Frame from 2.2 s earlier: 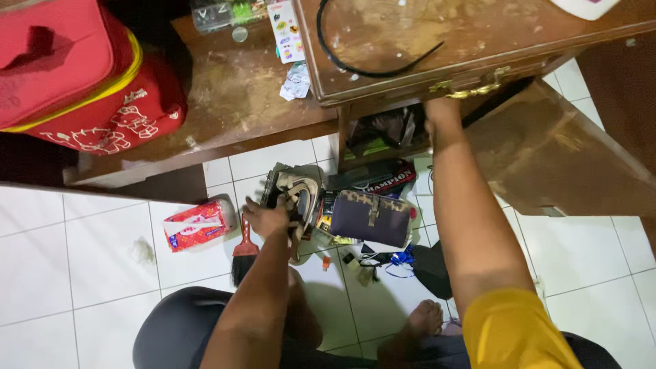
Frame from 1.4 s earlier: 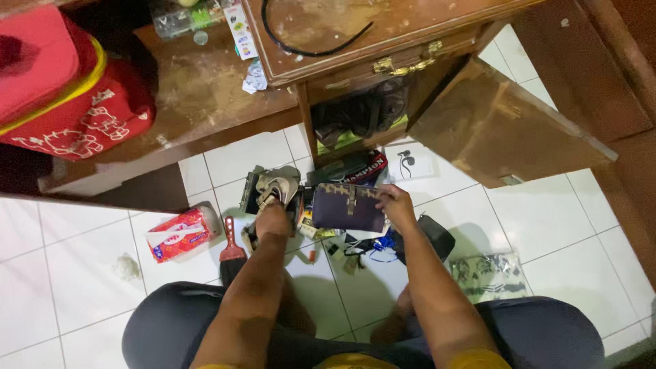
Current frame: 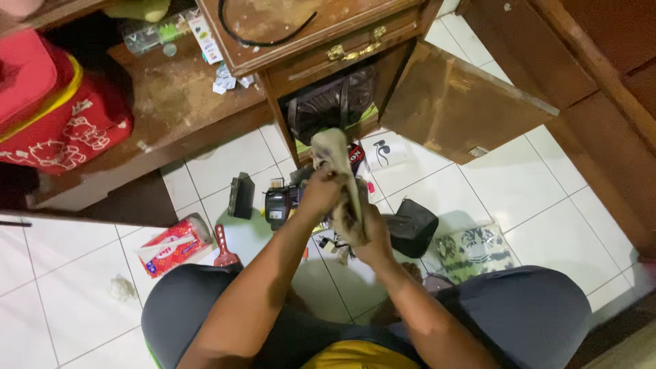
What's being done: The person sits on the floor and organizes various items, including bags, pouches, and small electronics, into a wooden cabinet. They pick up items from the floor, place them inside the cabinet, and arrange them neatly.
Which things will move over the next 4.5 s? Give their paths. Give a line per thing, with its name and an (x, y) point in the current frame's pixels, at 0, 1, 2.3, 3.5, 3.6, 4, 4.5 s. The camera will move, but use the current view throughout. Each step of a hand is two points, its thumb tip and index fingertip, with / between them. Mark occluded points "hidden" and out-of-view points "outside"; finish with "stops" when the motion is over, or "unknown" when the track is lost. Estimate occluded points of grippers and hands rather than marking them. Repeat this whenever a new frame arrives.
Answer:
purple wallet with patterned trim: hidden (298, 171) (333, 197) (348, 173) (356, 157) (357, 83) (363, 91)
left hand: (349, 173)/(349, 170) (309, 168)/(292, 132) (312, 204)/(303, 193) (313, 180)/(311, 169) (313, 166)/(303, 147) (336, 188)/(319, 155) (334, 186)/(320, 155)
right hand: (351, 218)/(359, 187) (297, 51)/(293, 44) (445, 192)/(442, 192) (383, 181)/(379, 183) (390, 167)/(384, 167) (373, 84)/(370, 78) (375, 77)/(368, 78)

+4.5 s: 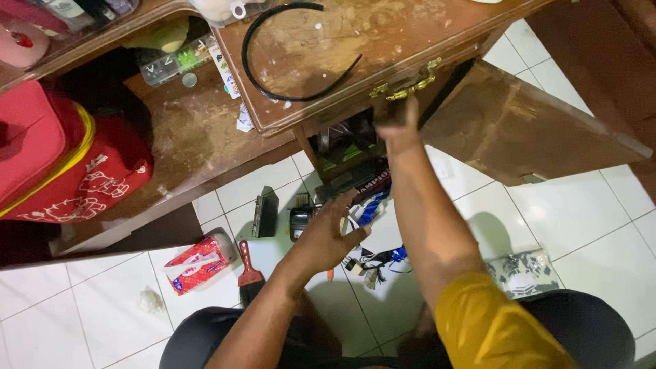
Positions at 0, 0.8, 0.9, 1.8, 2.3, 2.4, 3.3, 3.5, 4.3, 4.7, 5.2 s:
purple wallet with patterned trim: (397, 111) (405, 121) (413, 111) hidden hidden hidden hidden hidden hidden hidden hidden
patterned cloth in plastic wrap: (521, 275) (521, 275) (521, 275) (521, 275) (521, 275) (521, 275) (521, 275) (521, 275) (514, 274) (500, 242) (436, 235)
black soft pouch: (455, 266) (455, 266) (455, 266) (455, 266) (455, 266) (455, 266) (455, 266) (455, 266) (455, 266) (455, 266) (505, 268)
left hand: (368, 233)/(352, 193) (368, 251)/(354, 206) (368, 250)/(357, 205) (362, 256)/(355, 212) (359, 258)/(352, 216) (357, 257)/(350, 218) (335, 236)/(323, 205) (336, 230)/(322, 210) (378, 238)/(367, 212) (365, 235)/(355, 212) (356, 235)/(342, 211)
right hand: (408, 89)/(399, 90) (402, 122)/(402, 117) (404, 123)/(402, 118) (411, 98)/(395, 89) (387, 88)/(389, 82) (379, 100)/(383, 93) (445, 202)/(454, 197) (460, 228)/(460, 229) (503, 278)/(503, 286) (487, 251)/(489, 257) (437, 236)/(442, 239)

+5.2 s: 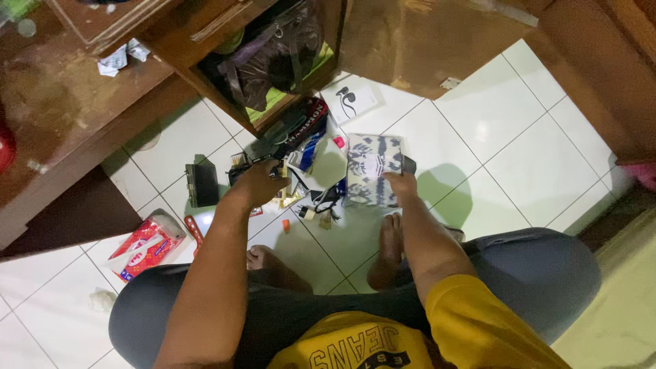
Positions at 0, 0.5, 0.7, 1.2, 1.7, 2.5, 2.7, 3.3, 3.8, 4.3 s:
patterned cloth in plastic wrap: (374, 169) (399, 166) (393, 165) (377, 149) (258, 107) hidden hidden hidden hidden hidden
black soft pouch: (407, 166) (381, 203) (379, 204) (362, 196) hidden hidden hidden hidden hidden hidden
white fabric pouch: (326, 164) (326, 164) (326, 164) (326, 164) (326, 164) (326, 164) (326, 164) (326, 164) (317, 174) (313, 173)
blue patterned strap: (310, 150) (310, 150) (310, 150) (310, 150) (310, 150) (310, 150) (310, 150) (310, 150) (310, 150) (324, 151)
left hand: (289, 182)/(274, 162) (290, 183)/(276, 162) (289, 185)/(279, 167) (331, 171)/(315, 156) (263, 124)/(287, 117) (240, 140)/(257, 140) (238, 140)/(251, 141) (254, 175)/(254, 175) (301, 177)/(299, 169) (293, 169)/(295, 167)
right hand: (383, 174)/(390, 177) (404, 173)/(414, 180) (394, 173)/(410, 182) (397, 150)/(403, 151) (333, 130)/(335, 106) (199, 10)/outside (206, 7)/outside (348, 141)/(354, 143) (340, 157)/(345, 150) (336, 146)/(336, 145)

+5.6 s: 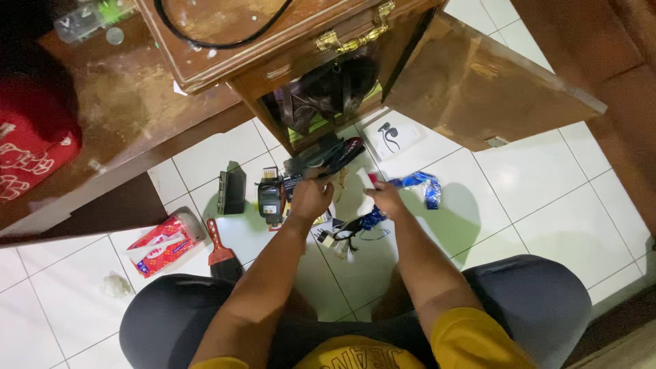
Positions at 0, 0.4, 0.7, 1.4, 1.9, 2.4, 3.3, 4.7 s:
black and red Champion case: (338, 157) (342, 153) (339, 142) (369, 99) (354, 74) hidden hidden hidden
white fabric pouch: (355, 195) (358, 185) (354, 174) (311, 113) hidden hidden hidden hidden
left hand: (331, 184)/(332, 177) (327, 188)/(330, 181) (330, 206)/(332, 187) (334, 232)/(330, 194) (320, 224)/(315, 189) (317, 220)/(315, 189) (326, 228)/(324, 192) (323, 237)/(321, 202)
right hand: (365, 190)/(368, 189) (368, 181)/(373, 184) (367, 156)/(370, 156) (370, 125)/(374, 108) (361, 27)/(350, 25) outside (333, 29)/(341, 29) (306, 116)/(333, 97)

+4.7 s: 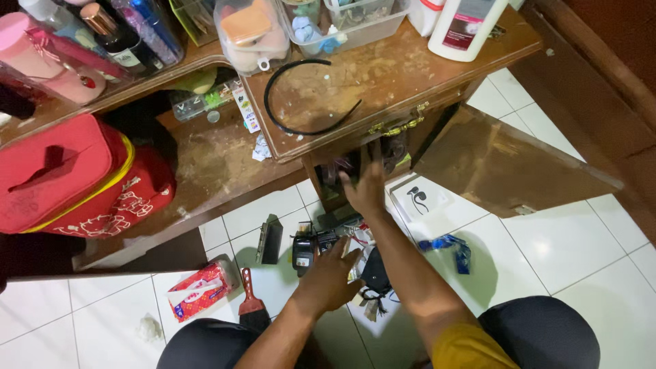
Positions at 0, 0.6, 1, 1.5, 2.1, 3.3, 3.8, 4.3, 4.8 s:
black box with metal edge: (270, 240) (270, 240) (270, 240) (270, 240) (270, 240) (264, 239) (266, 249) (326, 256) (413, 134)
left hand: (358, 285)/(356, 252) (326, 236)/(310, 222) (321, 234)/(307, 221) (251, 225)/(241, 219) (247, 207)/(249, 202) (263, 255)/(241, 241) (261, 255)/(252, 249) (314, 264)/(307, 237) (295, 233)/(277, 194)
right hand: (342, 174)/(366, 159) (445, 249)/(448, 245) (386, 265)/(397, 246) (386, 264)/(391, 249) (392, 260)/(393, 256) (373, 247)/(373, 241) (357, 243)/(358, 234) (344, 264)/(339, 248) (407, 146)/(414, 140)

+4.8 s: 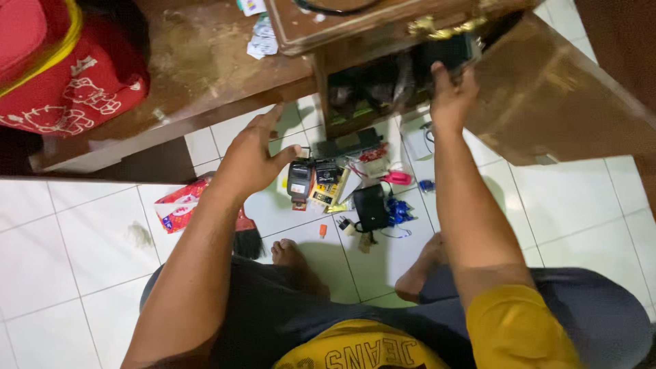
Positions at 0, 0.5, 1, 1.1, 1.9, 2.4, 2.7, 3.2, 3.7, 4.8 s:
long dark flat case: (348, 144) (348, 144) (348, 144) (348, 144) (349, 147) (383, 154) (414, 105) hidden hidden hidden
left hand: (298, 152)/(279, 103) (289, 139)/(280, 103) (287, 139)/(277, 102) (287, 140)/(279, 104) (283, 146)/(275, 109) (281, 144)/(273, 109) (281, 144)/(272, 107) (283, 142)/(278, 112) (286, 142)/(281, 112) (310, 161)/(307, 132)
right hand: (438, 66)/(448, 59) (422, 17)/(427, 5) (435, 42)/(436, 30) (435, 52)/(436, 39) (350, 147)/(351, 152) (399, 158)/(397, 153) (432, 122)/(436, 108) outside (425, 9)/(419, 8) (392, 42)/(393, 40)

